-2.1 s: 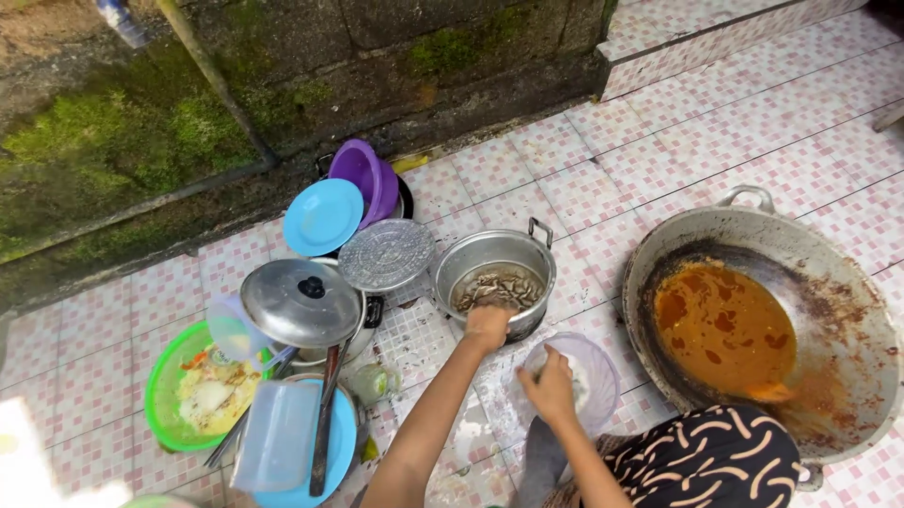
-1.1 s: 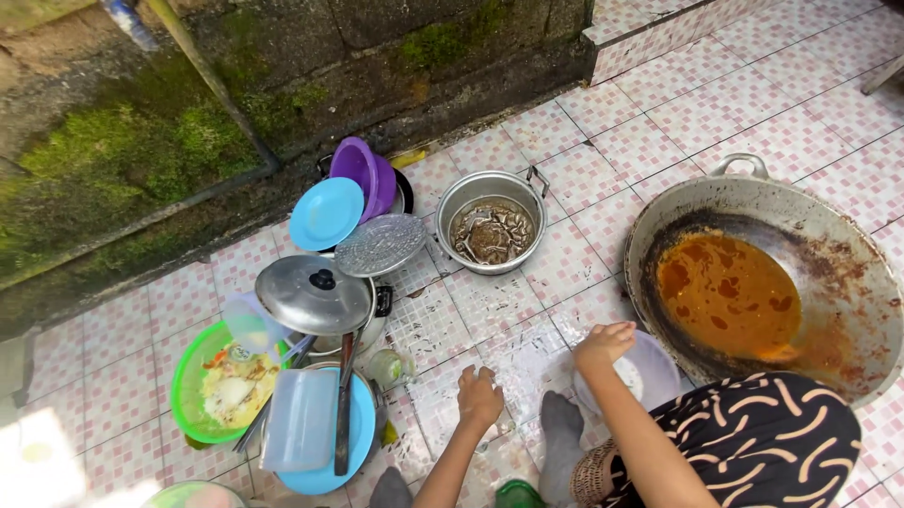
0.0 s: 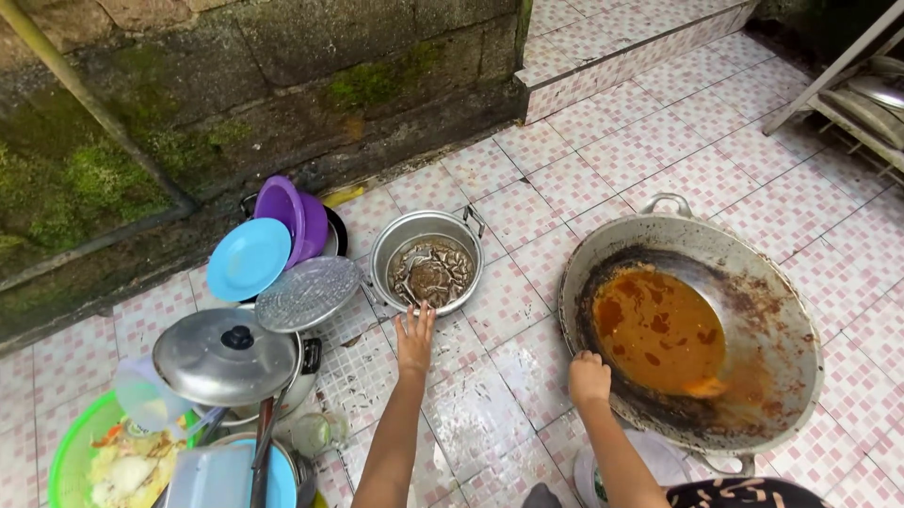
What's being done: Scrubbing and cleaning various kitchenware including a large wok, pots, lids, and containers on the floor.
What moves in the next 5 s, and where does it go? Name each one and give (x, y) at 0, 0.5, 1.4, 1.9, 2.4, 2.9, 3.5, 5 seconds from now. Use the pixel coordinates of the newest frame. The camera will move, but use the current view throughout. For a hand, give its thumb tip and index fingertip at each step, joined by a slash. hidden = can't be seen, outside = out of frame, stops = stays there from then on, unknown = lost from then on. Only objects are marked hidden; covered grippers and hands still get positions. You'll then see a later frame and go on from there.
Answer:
large metal wok: (689, 332) (693, 318) (609, 322) (567, 374) (526, 403) (519, 385) (485, 399) (444, 379)
open aluminum pot with handles: (425, 262) (406, 234) (374, 213) stops
left hand: (424, 338)/(434, 307) (431, 308)/(424, 282) (440, 445)/(442, 442) (396, 409)/(412, 415) (382, 413)/(398, 417) (371, 402)/(382, 409) (324, 406)/(333, 412) (347, 467)/(355, 480)
right hand: (580, 369)/(581, 359) (589, 360)/(587, 357) (553, 428)/(540, 418) (589, 500)/(560, 487) (591, 507)/(563, 495) (584, 492)/(573, 487) (597, 496)/(577, 488) (634, 470)/(661, 476)

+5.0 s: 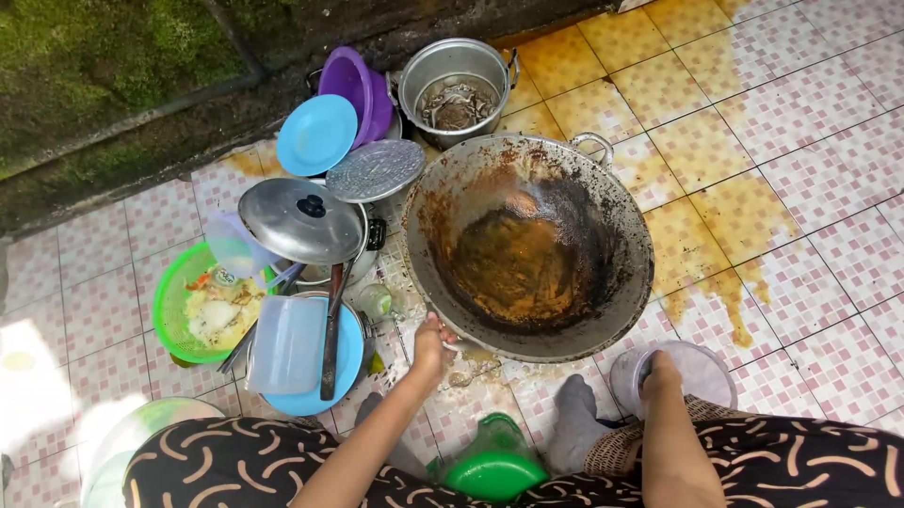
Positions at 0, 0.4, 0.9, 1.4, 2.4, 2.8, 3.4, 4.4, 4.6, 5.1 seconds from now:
large metal wok: (527, 247) (508, 276) (518, 276) (517, 266) (502, 275) (503, 272) (503, 264) (505, 259) (506, 259) (497, 248)
green scouring pad: hidden (597, 277) (502, 305) (460, 300) (522, 217) (401, 274) (398, 249) (412, 200) (403, 223) (402, 227)
left hand: (432, 312)/(439, 322) (416, 327)/(424, 340) (413, 340)/(423, 350) (409, 316)/(418, 327) (395, 329)/(402, 345) (397, 325)/(404, 340) (397, 313)/(405, 329) (400, 302)/(403, 319) (398, 300)/(400, 317) (398, 292)/(400, 303)
right hand: (691, 351)/(718, 358) (596, 273)/(634, 259) (513, 302)/(510, 294) (465, 313)/(468, 298) (528, 236)/(526, 224) (409, 294)/(413, 288) (409, 263)/(411, 267) (421, 216)/(419, 206) (422, 231)/(424, 235) (425, 242)/(416, 234)

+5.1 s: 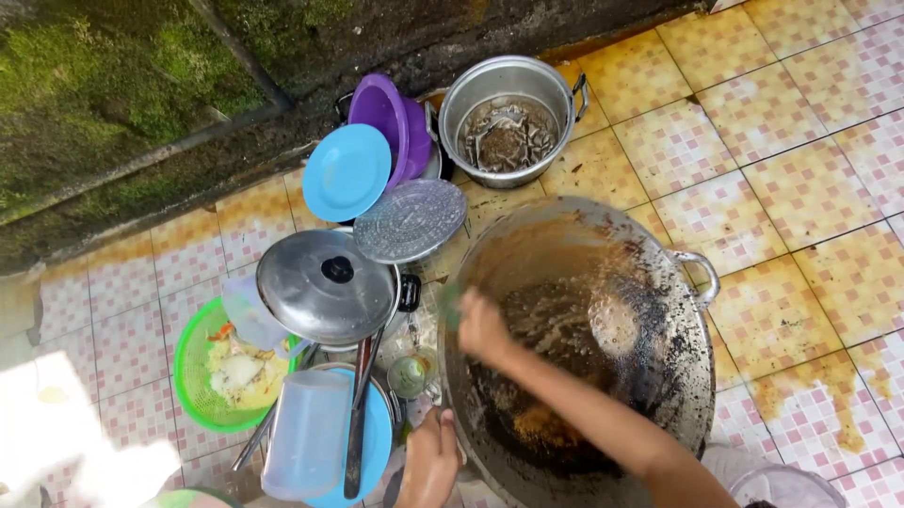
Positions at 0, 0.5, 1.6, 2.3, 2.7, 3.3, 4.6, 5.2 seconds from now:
large metal wok: (575, 356) (580, 352) (592, 356) (587, 362) (588, 353) (589, 355) (595, 352) (588, 364)
green scouring pad: (451, 305) (459, 302) (492, 297) (600, 230) (493, 238) (458, 323) (548, 222) (596, 299)
left hand: (447, 412)/(448, 420) (450, 412)/(448, 415) (450, 417)/(459, 418) (447, 417)/(453, 423) (451, 412)/(457, 413) (448, 419)/(451, 414) (452, 408)/(457, 420) (436, 395)/(440, 418)
right hand: (477, 318)/(466, 306) (465, 308)/(470, 309) (509, 291)/(512, 295) (601, 250)/(602, 255) (514, 236)/(516, 239) (473, 323)/(474, 327) (540, 223)/(540, 226) (600, 304)/(604, 303)

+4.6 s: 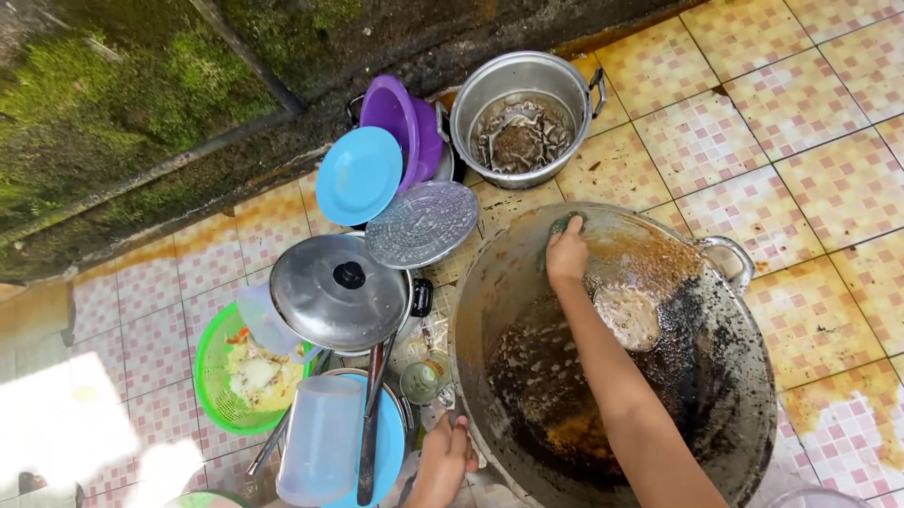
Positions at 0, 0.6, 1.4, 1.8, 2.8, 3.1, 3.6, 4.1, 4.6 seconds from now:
large metal wok: (612, 363) (604, 375) (612, 384) (614, 372) (617, 395) (604, 392) (606, 389) (604, 386) (607, 380)
green scouring pad: (562, 226) (613, 304) (498, 415) (637, 425) (514, 294) (488, 317) (477, 313) (472, 312) (474, 283)
left hand: (465, 419)/(470, 431) (448, 406)/(453, 429) (453, 422)/(465, 443) (456, 415)/(463, 433) (462, 431)/(469, 440) stops
right hand: (553, 226)/(554, 230) (616, 310)/(621, 308) (504, 426)/(514, 419) (616, 426)/(627, 422) (520, 300)/(520, 296) (497, 320)/(503, 315) (485, 313)/(492, 314) (481, 311)/(483, 316) (482, 273)/(462, 262)

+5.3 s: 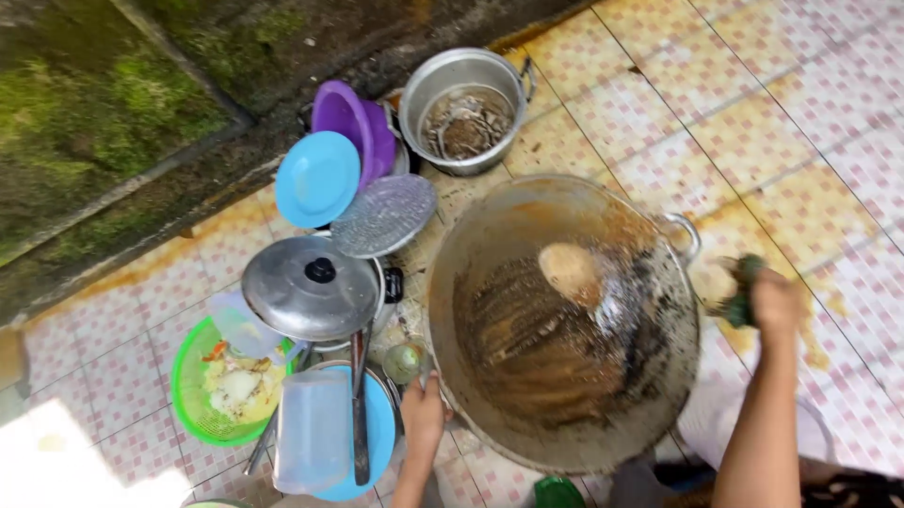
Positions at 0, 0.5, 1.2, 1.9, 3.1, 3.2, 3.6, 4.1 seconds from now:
large metal wok: (564, 323) (580, 340) (550, 351) (531, 343) (512, 328) (507, 332) (509, 340) (523, 320)
green scouring pad: (742, 291) (749, 444) (649, 366) (578, 330) (600, 329) (552, 349) (581, 335) (476, 337)
left hand: (433, 373)/(438, 384) (446, 354)/(444, 378) (415, 383)/(429, 402) (392, 395)/(406, 426) (372, 363)/(387, 388) (367, 367)/(382, 381) (367, 372)/(383, 399) (394, 381)/(407, 407)
right hand: (760, 270)/(748, 283) (733, 408)/(749, 406) (661, 370)/(677, 364) (580, 333)/(587, 337) (607, 334)/(609, 337) (551, 360)/(559, 356) (601, 341)/(583, 328) (492, 342)/(492, 342)

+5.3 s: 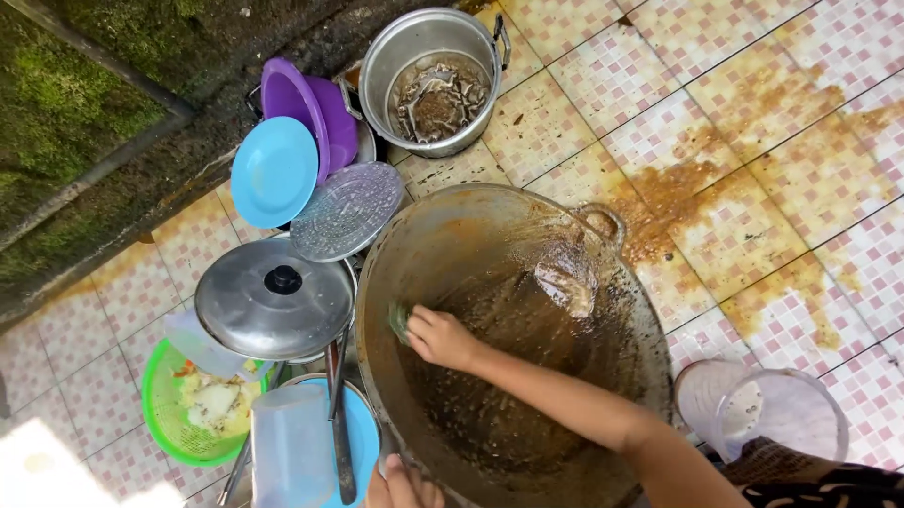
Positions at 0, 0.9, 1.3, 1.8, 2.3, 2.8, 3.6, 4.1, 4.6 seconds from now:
large metal wok: (511, 351) (524, 337) (518, 348) (526, 363) (529, 350) (525, 345) (533, 343) (524, 334) (520, 328)
green scouring pad: (400, 320) (584, 206) (378, 275) (408, 389) (509, 283) (436, 259) (455, 404) (457, 403) (452, 414)
left hand: (433, 488)/(445, 477) (403, 450)/(415, 440) (407, 444)/(409, 426) (401, 423)/(412, 432) (407, 422)/(420, 434) (409, 419)/(421, 429) (410, 420)/(420, 428) (409, 420)/(420, 418) (394, 415)/(405, 424)
right hand: (420, 316)/(424, 314) (573, 210)/(585, 209) (394, 263)/(400, 270) (417, 380)/(402, 356) (503, 290)/(505, 288) (437, 256)/(438, 258) (432, 367)/(434, 369) (417, 352)/(422, 354) (420, 387)/(429, 387)

